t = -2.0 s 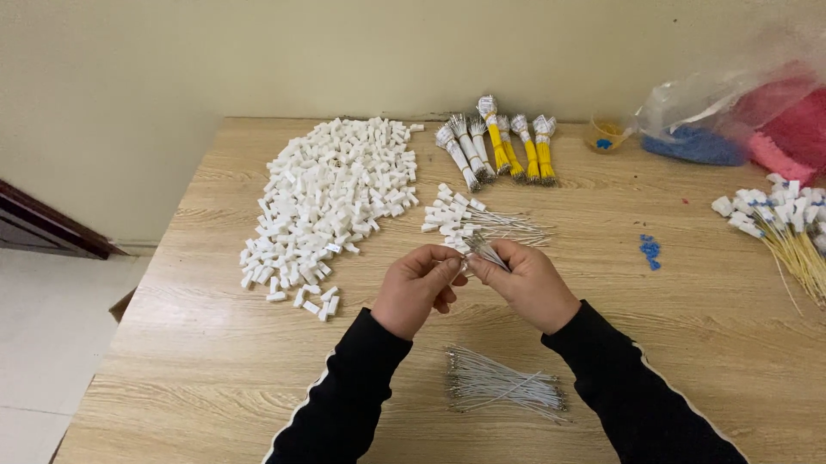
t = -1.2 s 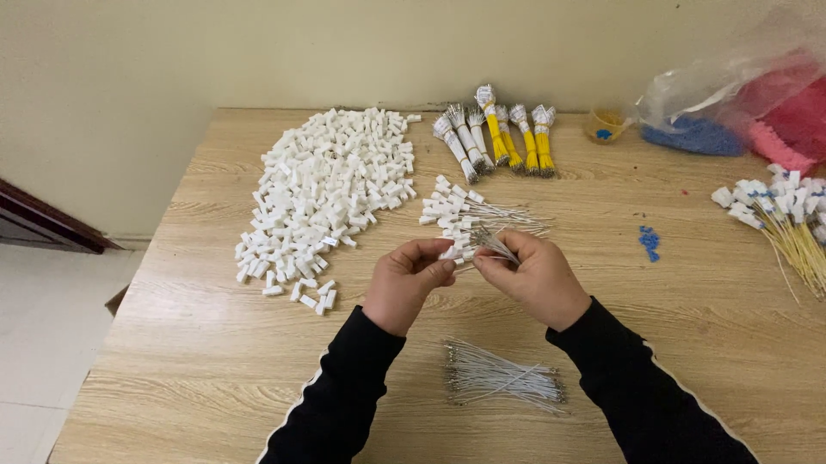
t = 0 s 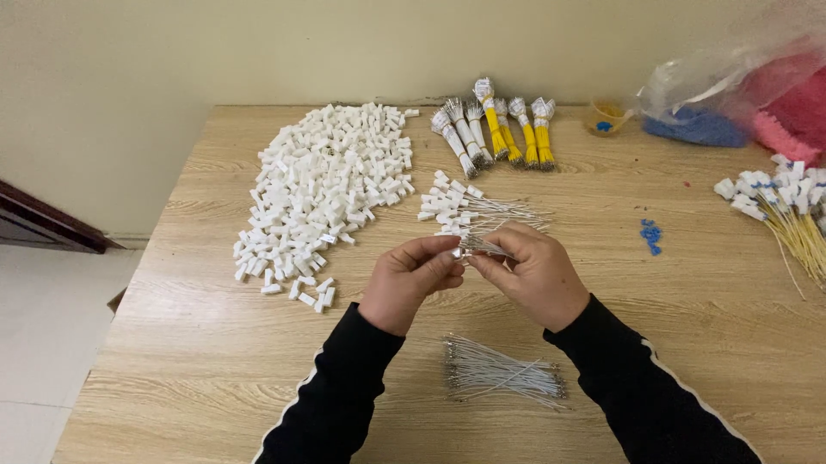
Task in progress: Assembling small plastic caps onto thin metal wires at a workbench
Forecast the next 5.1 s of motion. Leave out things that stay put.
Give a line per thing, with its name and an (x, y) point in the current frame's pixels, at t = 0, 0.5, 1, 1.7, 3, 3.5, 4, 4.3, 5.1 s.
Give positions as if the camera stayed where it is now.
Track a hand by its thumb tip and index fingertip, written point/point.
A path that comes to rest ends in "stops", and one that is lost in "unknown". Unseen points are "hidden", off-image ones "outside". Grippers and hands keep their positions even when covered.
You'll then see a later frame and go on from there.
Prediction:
bunch of thin white wires: (488, 247) (484, 248) (470, 251) (482, 235) (494, 238) (497, 233) (490, 243) (493, 232) (494, 239)
small white plastic cap: (456, 253) (451, 252) (443, 255) (403, 252) (403, 252) (403, 252) hidden hidden hidden
small white plastic cap: hidden hidden hidden hidden (400, 276) (429, 265) (466, 252) (460, 249) (445, 242)
left hand: (450, 258)/(456, 242) (442, 246)/(452, 240) (442, 253)/(445, 250) (350, 251)/(348, 245) (396, 278)/(404, 271) (415, 261)/(415, 257) (462, 248)/(464, 240) (458, 247)/(463, 246) (445, 249)/(452, 230)
right hand: (476, 257)/(477, 253) (476, 257)/(476, 250) (465, 259)/(464, 253) (479, 237)/(477, 239) (484, 246)/(481, 244) (482, 244)/(479, 240) (482, 249)/(476, 248) (483, 239)/(478, 239) (483, 249)/(480, 242)

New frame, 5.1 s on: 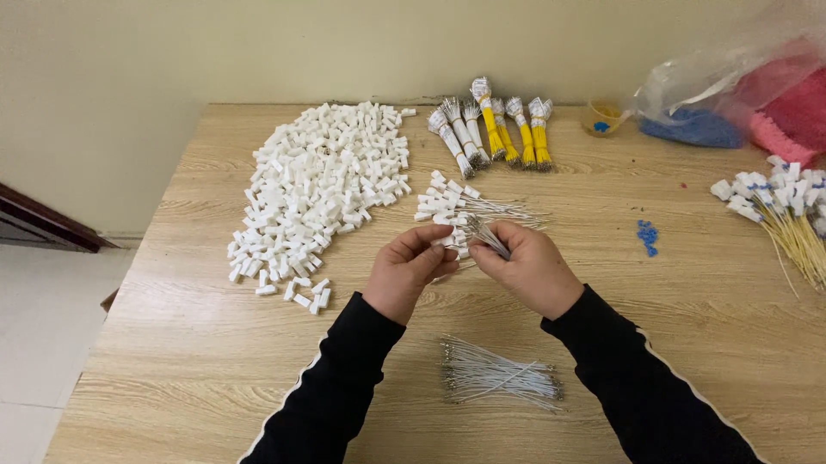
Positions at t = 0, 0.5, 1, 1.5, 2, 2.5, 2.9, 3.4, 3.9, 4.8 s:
bunch of thin white wires: (490, 240) (493, 238) (484, 239) (485, 237) (476, 238) (475, 244) (472, 243) (476, 252) (475, 241) (487, 236)
small white plastic cap: (441, 242) (445, 241) (450, 245) (446, 244) (449, 241) (452, 247) (449, 243) (451, 250) (458, 248) (406, 266)
left hand: (441, 250)/(448, 230) (442, 249)/(448, 233) (446, 253)/(453, 237) (445, 251)/(448, 235) (441, 246)/(447, 233) (445, 248)/(451, 236) (441, 245)/(448, 233) (443, 247)/(449, 241) (446, 251)/(449, 242) (328, 293)/(318, 290)

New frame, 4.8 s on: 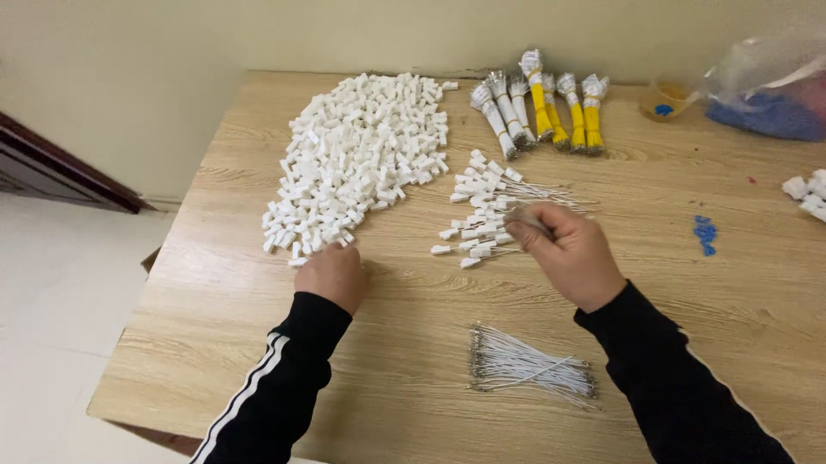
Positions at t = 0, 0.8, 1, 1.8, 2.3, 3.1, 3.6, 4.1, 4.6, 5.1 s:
bunch of thin white wires: (533, 223) (517, 225) (513, 227) (520, 246) (519, 246) (514, 239) (505, 243) (517, 227) (531, 224) (536, 220)
small white plastic cap: hidden hidden (448, 230) (492, 250) (484, 250) (482, 246) (485, 246) hidden hidden hidden
small white plastic cap: hidden hidden hidden (376, 273) (376, 273) (376, 273) (376, 273) (376, 273) (378, 272) (476, 231)
left hand: (359, 270)/(349, 266) (394, 251)/(388, 245) (446, 238)/(444, 224) (481, 248)/(486, 243) (471, 249)/(478, 237) (475, 243)/(478, 237) (479, 244)/(480, 242) (387, 259)/(382, 233) (377, 279)/(372, 269) (466, 231)/(474, 222)
right hand: (513, 226)/(514, 222) (507, 231)/(503, 226) (500, 238)/(498, 232) (505, 252)/(503, 246) (505, 255)/(506, 253) (506, 247)/(506, 245) (502, 251)/(502, 246) (518, 237)/(517, 237) (521, 232)/(518, 226) (528, 224)/(524, 232)

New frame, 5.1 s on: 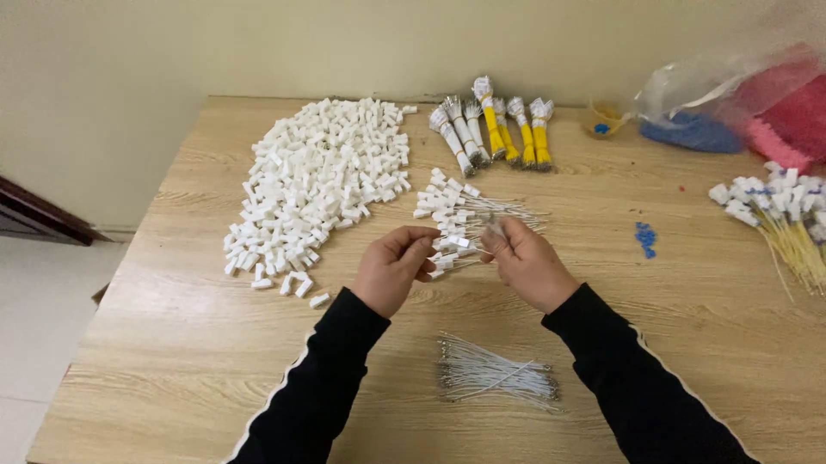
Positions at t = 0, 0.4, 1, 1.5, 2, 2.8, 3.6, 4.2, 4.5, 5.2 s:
bunch of thin white wires: (494, 231) (482, 235) (487, 236) (495, 240) (490, 241) (478, 250) (476, 236) (493, 235) (485, 241) (492, 244)
small white plastic cap: (438, 242) (465, 239) (462, 249) (441, 240) (443, 241) (440, 247) (435, 270) hidden hidden hidden
small white plastic cap: (319, 300) (319, 300) (319, 300) (319, 300) (319, 300) (319, 300) (354, 282) (380, 268) (459, 249) (459, 248)
left hand: (429, 243)/(436, 235) (464, 246)/(464, 237) (456, 249)/(457, 244) (436, 244)/(439, 232) (430, 237)/(444, 231) (429, 228)/(446, 238) (343, 272)/(342, 251) (387, 277)/(382, 262) (453, 252)/(455, 241) (454, 253)/(451, 237)
right hand: (487, 235)/(485, 242) (472, 244)/(479, 252) (476, 243)/(476, 250) (470, 244)/(471, 235) (469, 248)/(470, 241) (459, 251)/(458, 245) (476, 243)/(475, 245) (480, 236)/(475, 240) (478, 244)/(476, 254) (468, 244)/(467, 235)

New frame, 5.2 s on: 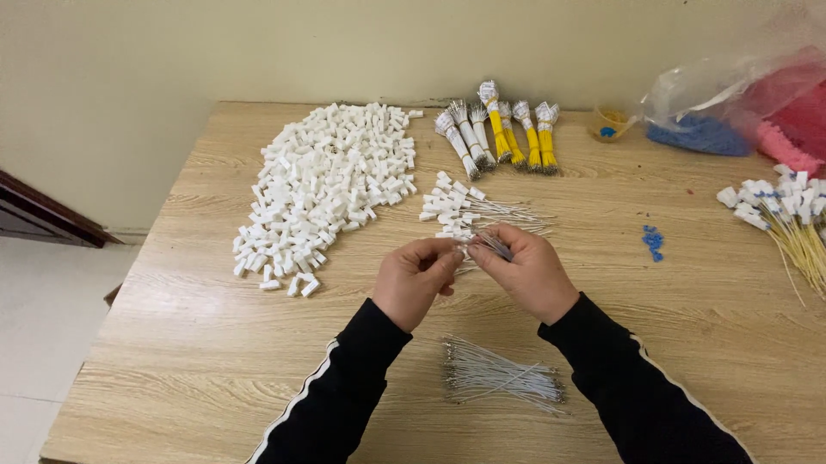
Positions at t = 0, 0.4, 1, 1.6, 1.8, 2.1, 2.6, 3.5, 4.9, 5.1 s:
bunch of thin white wires: (496, 246) (502, 249) (518, 247) (500, 251) (498, 253) (505, 253) (504, 260) (499, 267) (488, 266) (484, 268)
small white plastic cap: hidden hidden hidden hidden hidden hidden (422, 251) (452, 268) stops
left hand: (457, 256)/(455, 240) (429, 249)/(429, 242) (357, 254)/(363, 245) (418, 258)/(415, 251) (428, 259)/(420, 251) (430, 258)/(423, 253) (425, 262)/(423, 247) (459, 279)/(457, 258) stops
right hand: (471, 246)/(470, 238) (479, 248)/(476, 240) (495, 248)/(494, 243) (481, 254)/(477, 249) (479, 255)/(475, 251) (487, 256)/(482, 251) (487, 263)/(482, 257) (482, 275)/(482, 268) (477, 278)/(475, 271) (474, 276)/(474, 269)

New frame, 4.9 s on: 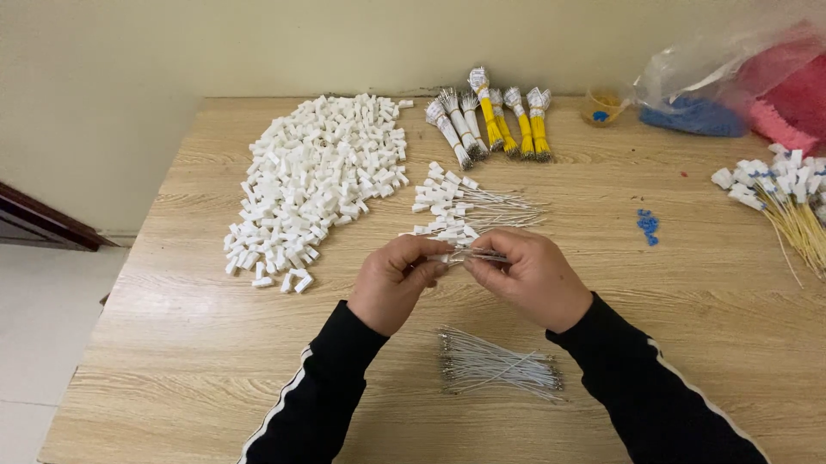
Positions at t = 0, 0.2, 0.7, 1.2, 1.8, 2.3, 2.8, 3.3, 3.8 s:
bunch of thin white wires: (480, 255) (476, 258) (476, 250) (522, 209) (488, 231) (490, 243) (484, 252) stops
small white plastic cap: hidden hidden hidden hidden hidden (385, 266) (436, 254) (426, 248) (433, 248)
left hand: (443, 265)/(446, 245) (448, 265)/(451, 246) (448, 263)/(448, 245) (438, 253)/(437, 241) (310, 290)/(300, 277) (383, 274)/(388, 257) (426, 263)/(434, 244) (422, 248)/(431, 231) (429, 252)/(431, 238)
right hand: (469, 268)/(467, 261) (467, 266)/(466, 259) (466, 258)/(466, 254) (516, 203)/(506, 213) (477, 235)/(475, 242) (468, 254)/(467, 250) (467, 263)/(466, 259) (465, 262)/(464, 258) (468, 257)/(473, 252)

